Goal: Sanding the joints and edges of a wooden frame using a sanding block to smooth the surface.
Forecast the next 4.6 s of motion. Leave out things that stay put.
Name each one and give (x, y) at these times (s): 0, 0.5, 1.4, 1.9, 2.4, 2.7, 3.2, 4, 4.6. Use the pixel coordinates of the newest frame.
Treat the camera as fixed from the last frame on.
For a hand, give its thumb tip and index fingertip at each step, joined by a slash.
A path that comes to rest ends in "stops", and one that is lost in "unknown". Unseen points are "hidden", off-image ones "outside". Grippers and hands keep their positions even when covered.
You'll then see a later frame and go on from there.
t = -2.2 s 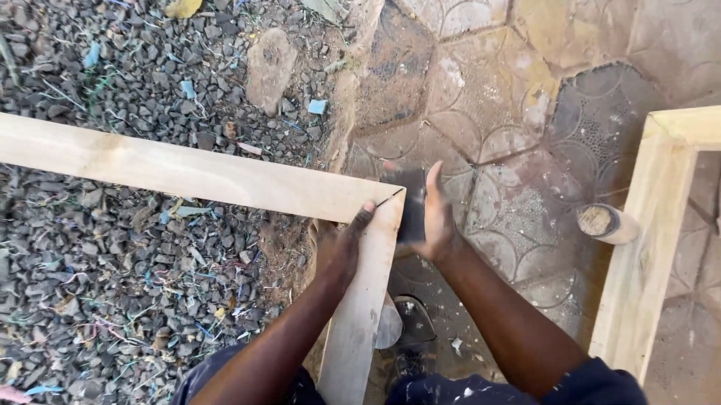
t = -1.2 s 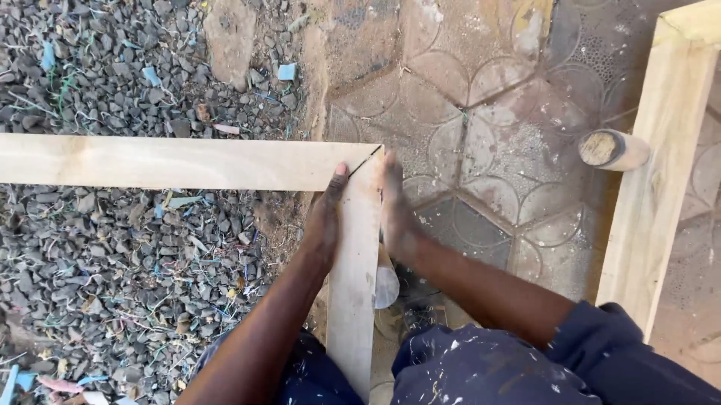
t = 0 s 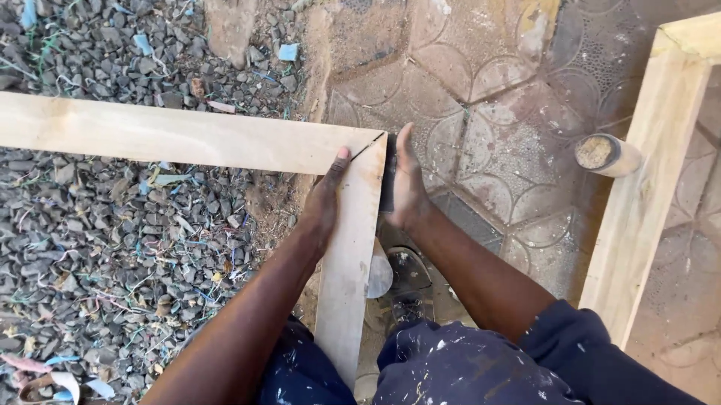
pale wooden frame with mitred corners: (259, 144) (256, 145) (234, 147) (228, 149) (237, 148) (210, 142) (184, 137) (140, 125) (133, 124)
dark sanding block: (389, 174) (387, 207) (381, 153) (364, 214) (378, 121) (264, 109) (267, 117) (269, 127) (330, 104)
left hand: (362, 142)/(360, 165) (348, 134)/(346, 158) (309, 146)/(339, 156) (312, 152)/(342, 160) (332, 150)/(362, 175) (362, 173)/(352, 169) (366, 184)/(347, 155) (146, 145)/(200, 148) (172, 135)/(213, 144)
right hand: (409, 131)/(350, 128) (410, 134)/(356, 136) (358, 177)/(387, 124) (354, 235)/(371, 217) (353, 139)/(383, 80) (254, 131)/(240, 70) (250, 134)/(250, 76) (253, 149)/(248, 85) (306, 115)/(339, 55)

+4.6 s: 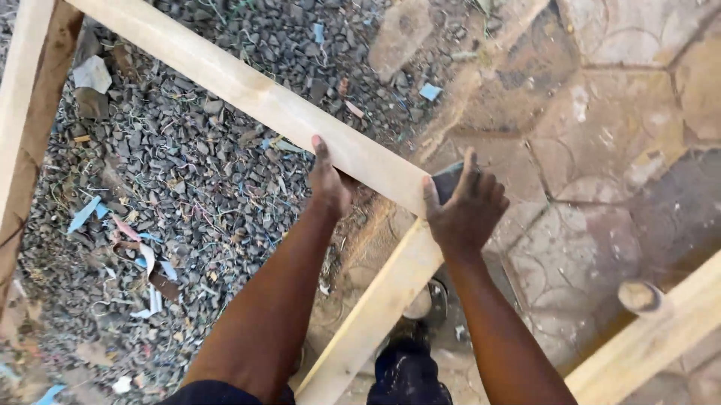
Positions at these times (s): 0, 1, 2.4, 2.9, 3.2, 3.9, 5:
pale wooden frame with mitred corners: (293, 118) (264, 112) (265, 99) (260, 75) (263, 76) (266, 82) (256, 81)
dark sanding block: (447, 182) (443, 177) (443, 171) (410, 153) (373, 148) (332, 117) (360, 146)
left hand: (318, 141)/(337, 150) (363, 141)/(349, 151) (281, 113)/(312, 118) (274, 89)/(304, 96) (276, 94)/(312, 94) (279, 95)/(315, 114) (294, 84)/(306, 110)
right hand: (425, 180)/(473, 153) (411, 191)/(463, 142) (412, 192)/(436, 157) (403, 146)/(400, 139) (358, 151)/(364, 137) (319, 126)/(341, 94) (346, 145)/(357, 125)

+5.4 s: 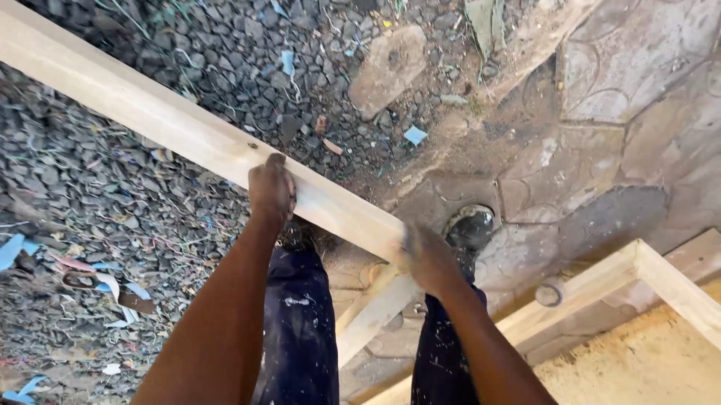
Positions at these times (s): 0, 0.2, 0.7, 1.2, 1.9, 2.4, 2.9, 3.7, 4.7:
pale wooden frame with mitred corners: (234, 155) (236, 156) (240, 157) (240, 155) (239, 159) (241, 159) (241, 159) (242, 156) (248, 160)
dark sanding block: (408, 242) (322, 195) (337, 188) (334, 181) (408, 240) (426, 247) (374, 219) (347, 195) (391, 221)
left hand: (281, 156)/(294, 188) (280, 151)/(293, 186) (285, 154)/(296, 185) (279, 152)/(296, 182) (278, 153)/(295, 184) (284, 159)/(298, 184) (283, 157)/(297, 180) (285, 152)/(299, 182) (299, 166)/(315, 189)
right hand: (397, 251)/(407, 221) (311, 215)/(319, 179) (324, 185)/(327, 179) (333, 164)/(330, 173) (396, 245)/(409, 214) (418, 265)/(419, 226) (378, 239)/(366, 206) (362, 223)/(346, 187) (401, 222)/(391, 215)

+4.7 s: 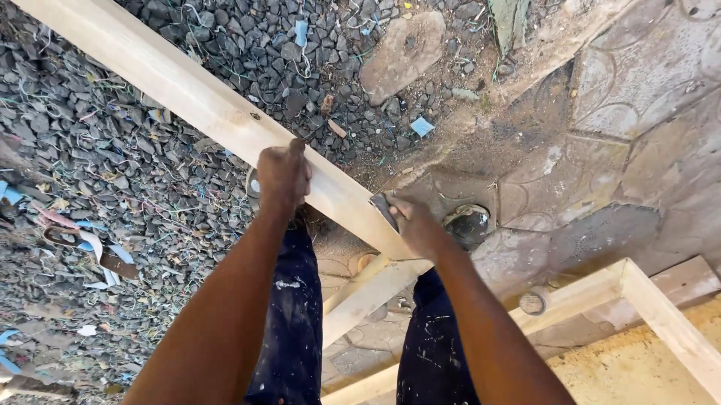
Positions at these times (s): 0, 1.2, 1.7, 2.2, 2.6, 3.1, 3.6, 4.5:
dark sanding block: (384, 210) (392, 232) (400, 201) (419, 237) (384, 218) (417, 237) (439, 258) (373, 218)
left hand: (295, 143)/(310, 169) (313, 153)/(322, 184) (307, 150)/(322, 180) (306, 154)/(320, 180) (302, 157)/(318, 175) (308, 154)/(321, 180) (308, 153)/(318, 181) (304, 154)/(319, 172)
right hand: (393, 212)/(384, 204) (382, 241)/(387, 217) (396, 180)/(394, 193) (428, 256)/(419, 233) (373, 222)/(371, 209) (406, 240)/(404, 229) (454, 249)/(449, 245) (375, 201)/(380, 199)

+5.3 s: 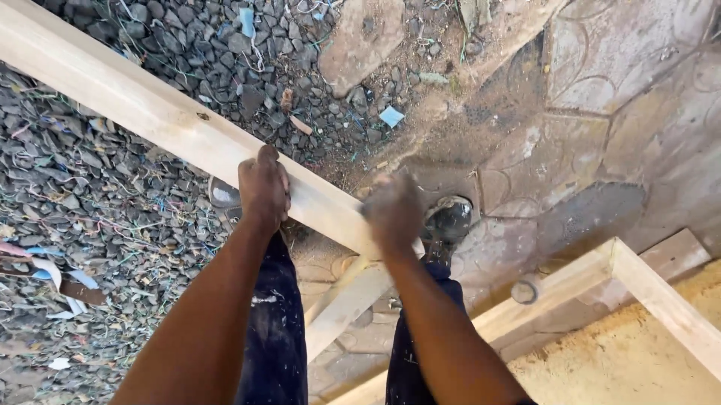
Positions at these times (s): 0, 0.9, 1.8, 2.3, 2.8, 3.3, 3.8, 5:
pale wooden frame with mitred corners: (203, 135) (213, 140) (184, 126) stops
dark sanding block: (374, 206) (369, 217) (413, 259) (232, 150) (249, 183) (217, 153) (224, 155) (385, 253)
left hand: (271, 159)/(288, 168) (273, 147)/(286, 176) (271, 281)/(292, 266) (238, 259)/(253, 248) (188, 258)/(212, 245) (153, 269)/(185, 251) (160, 271)/(192, 252) (198, 255)/(234, 239)
right hand: (383, 183)/(387, 183) (368, 241)/(388, 195) (402, 261)/(425, 233) (223, 156)/(231, 97) (252, 200)/(258, 175) (225, 163)/(212, 147) (234, 168)/(212, 139) (371, 259)/(397, 234)

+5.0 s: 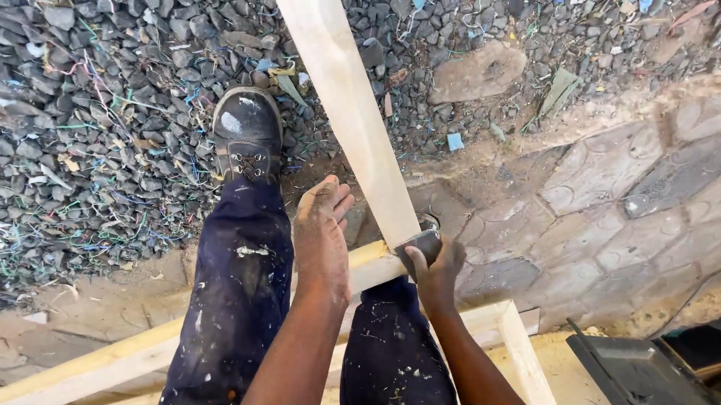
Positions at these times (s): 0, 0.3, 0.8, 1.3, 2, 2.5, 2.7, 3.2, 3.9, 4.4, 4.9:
pale wooden frame with mitred corners: (351, 113) (351, 113) (351, 113) (351, 113) (351, 113) (351, 113) (351, 113) (351, 113) (335, 53) (323, 43) (323, 64)
dark sanding block: (420, 250) (369, 142) (361, 116) (351, 104) (330, 52) (372, 210) (366, 160) (406, 223) (380, 98) (383, 147) (384, 75)
left hand: (334, 181)/(333, 179) (338, 191)/(334, 191) (334, 192)/(328, 190) (314, 181)/(319, 176) (271, 164)/(286, 163) (303, 178)/(311, 175) (331, 194)/(338, 192) (323, 166)/(341, 157) (308, 146)/(343, 154) (285, 158)/(343, 158) (285, 163)/(343, 162)
right hand: (407, 251)/(437, 239) (353, 145)/(390, 122) (347, 112)/(385, 97) (337, 97)/(370, 79) (304, 52)/(356, 2) (345, 211)/(398, 180) (341, 160)/(393, 125) (393, 223)/(438, 200) (360, 96)/(406, 82) (364, 149)/(414, 119) (382, 187)/(385, 156)

